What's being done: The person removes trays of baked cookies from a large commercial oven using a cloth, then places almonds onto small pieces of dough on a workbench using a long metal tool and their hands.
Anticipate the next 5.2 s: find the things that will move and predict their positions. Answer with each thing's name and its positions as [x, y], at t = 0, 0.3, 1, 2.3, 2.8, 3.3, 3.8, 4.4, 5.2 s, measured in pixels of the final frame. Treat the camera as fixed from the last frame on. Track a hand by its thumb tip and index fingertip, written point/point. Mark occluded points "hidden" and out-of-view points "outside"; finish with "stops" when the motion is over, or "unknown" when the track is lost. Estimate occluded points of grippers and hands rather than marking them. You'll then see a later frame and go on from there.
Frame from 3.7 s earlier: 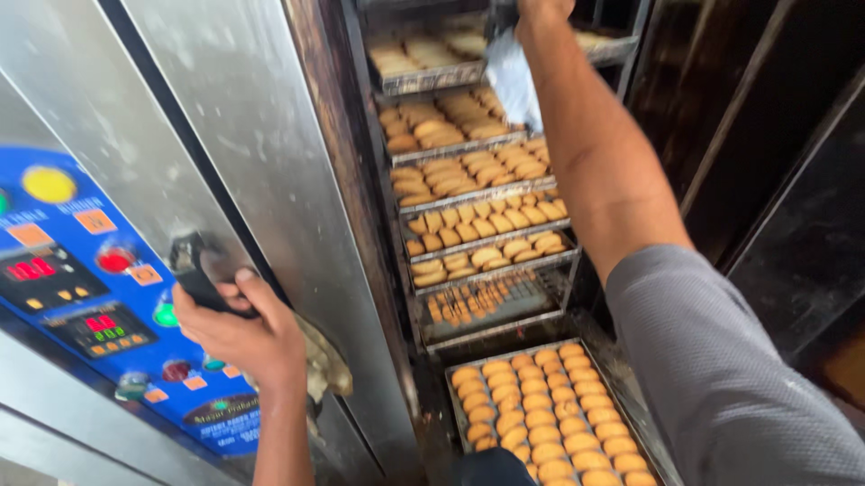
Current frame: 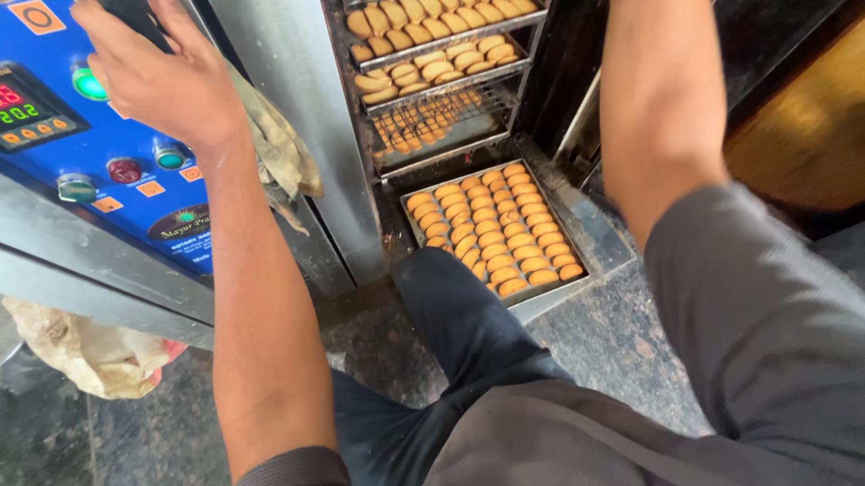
grey cloth: hidden outside [592, 226] outside outside outside outside outside outside
metal tray of golden cookies: hidden outside [550, 168] outside outside outside outside hidden hidden
left hand: outside outside [163, 14]/[67, 3] outside/[137, 15] outside/[138, 27] outside/[127, 16] [134, 3]/[115, 18] [132, 10]/[108, 14] [137, 27]/[81, 6]

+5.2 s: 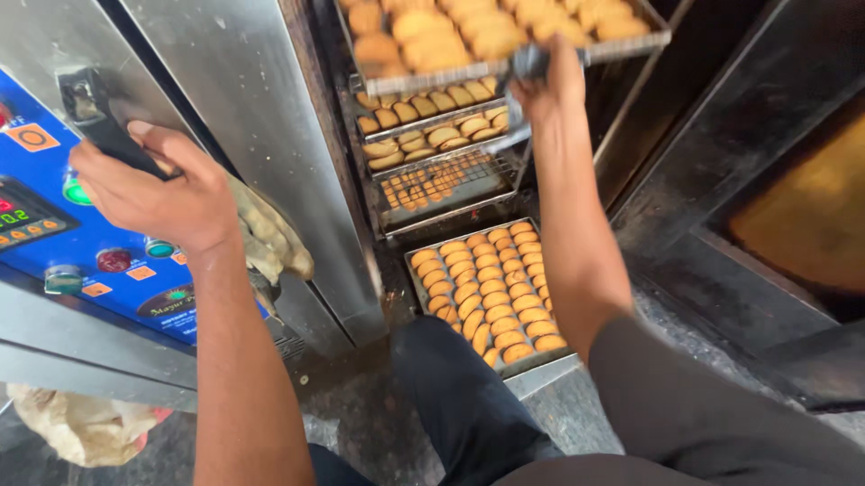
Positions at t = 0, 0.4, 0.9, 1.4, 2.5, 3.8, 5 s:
grey cloth: [524, 78] [604, 251] [618, 305] [558, 265] [469, 191] [473, 183] [472, 197]
metal tray of browned cookies: [493, 20] [556, 174] [584, 277] [525, 199] [445, 165] stops
metal tray of pale cookies: [435, 139] [435, 139] [435, 139] [435, 139] [435, 139] [435, 139] [452, 145]
left hand: [136, 144]/[80, 133] [157, 138]/[118, 138] [156, 144]/[108, 132] [136, 159]/[151, 190] [139, 167]/[157, 199] [114, 269]/[123, 273] [144, 153]/[130, 167]
right hand: [552, 34]/[537, 43] [643, 210]/[641, 197] [628, 289]/[634, 288] [567, 254]/[566, 254] [466, 178]/[467, 176] [486, 165]/[492, 165] [483, 168]/[482, 171]

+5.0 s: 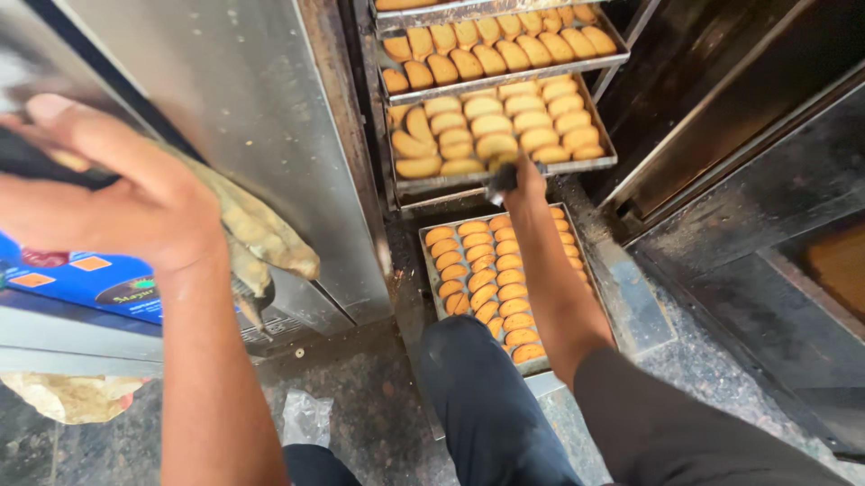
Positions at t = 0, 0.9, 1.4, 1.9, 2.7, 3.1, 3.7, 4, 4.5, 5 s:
grey cloth: [501, 181] [563, 281] [698, 374] [689, 282] [572, 46] outside [546, 169] [547, 277] [512, 29] [496, 29]
metal tray of pale cookies: [496, 128] [543, 197] [688, 272] [693, 64] outside outside outside stops
metal tray of golden cookies: [432, 4] [432, 4] [432, 4] [432, 4] [432, 4] [432, 4] [432, 4] [432, 4] outside outside
left hand: [59, 125]/[38, 144] [79, 159]/outside [81, 185]/outside [64, 161]/outside [41, 154]/outside [44, 150]/outside [50, 144]/outside outside/[8, 133] [27, 125]/outside [25, 122]/outside
right hand: [519, 149]/[518, 151] [594, 249]/[595, 242] [763, 347]/[760, 342] outside outside outside [587, 177]/[570, 179] [578, 226]/[567, 223] outside outside

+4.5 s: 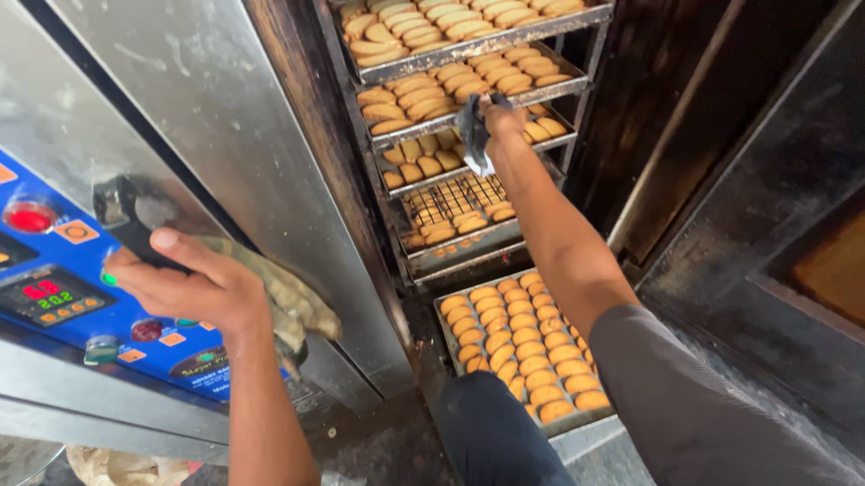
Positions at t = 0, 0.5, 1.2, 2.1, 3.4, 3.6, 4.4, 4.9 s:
grey cloth: [474, 131] [465, 132] [498, 178] [543, 263] [587, 326] [576, 320] [509, 272] [481, 215]
metal tray of golden cookies: [466, 86] [471, 82] [471, 133] [501, 306] [565, 423] [566, 313] [504, 204] [465, 189]
left hand: [160, 237]/[141, 245] [158, 236]/[129, 247] [172, 232]/[143, 233] [173, 232]/[132, 235] [177, 231]/[123, 236] [179, 230]/[117, 238] [176, 236]/[109, 240] [194, 236]/[182, 246]
right hand: [480, 88]/[484, 100] [474, 96]/[479, 105] [508, 135]/[506, 128] [562, 221]/[560, 215] [598, 294]/[600, 291] [595, 278]/[596, 274] [513, 236]/[510, 232] [491, 202]/[491, 203]

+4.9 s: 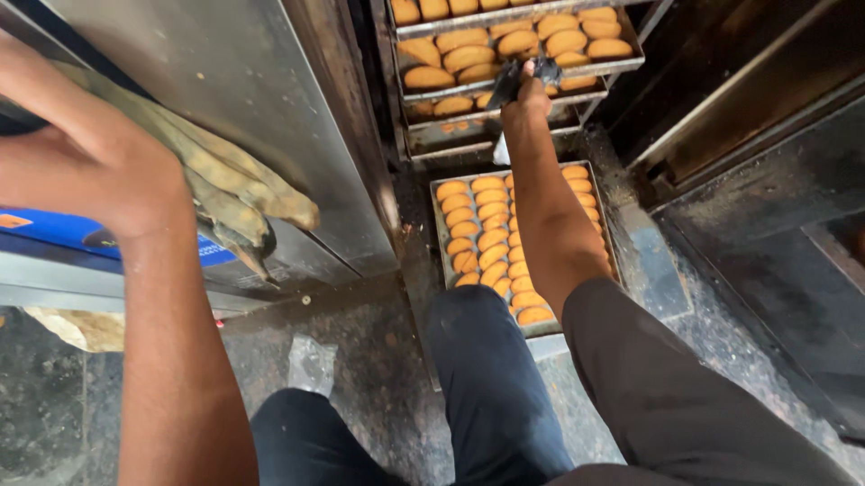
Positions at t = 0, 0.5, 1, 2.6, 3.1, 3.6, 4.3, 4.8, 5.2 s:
grey cloth: [511, 88] [508, 116] [515, 117] [566, 336] [559, 81] [518, 44] [559, 111] [577, 186] [616, 257]
metal tray of golden cookies: [514, 49] [480, 76] [507, 83] [507, 83] [507, 83] [507, 83] hidden hidden hidden
metal tray of cookies in crosswise rows: [466, 5] [466, 5] [466, 5] [466, 5] [466, 5] outside [541, 27] [569, 74] [636, 114]
right hand: [529, 71]/[527, 73] [536, 75]/[529, 81] [545, 95]/[546, 100] [567, 351]/[578, 353] [576, 78]/[578, 87] outside [574, 82]/[571, 77] [624, 153]/[629, 151] [729, 200]/[740, 200]

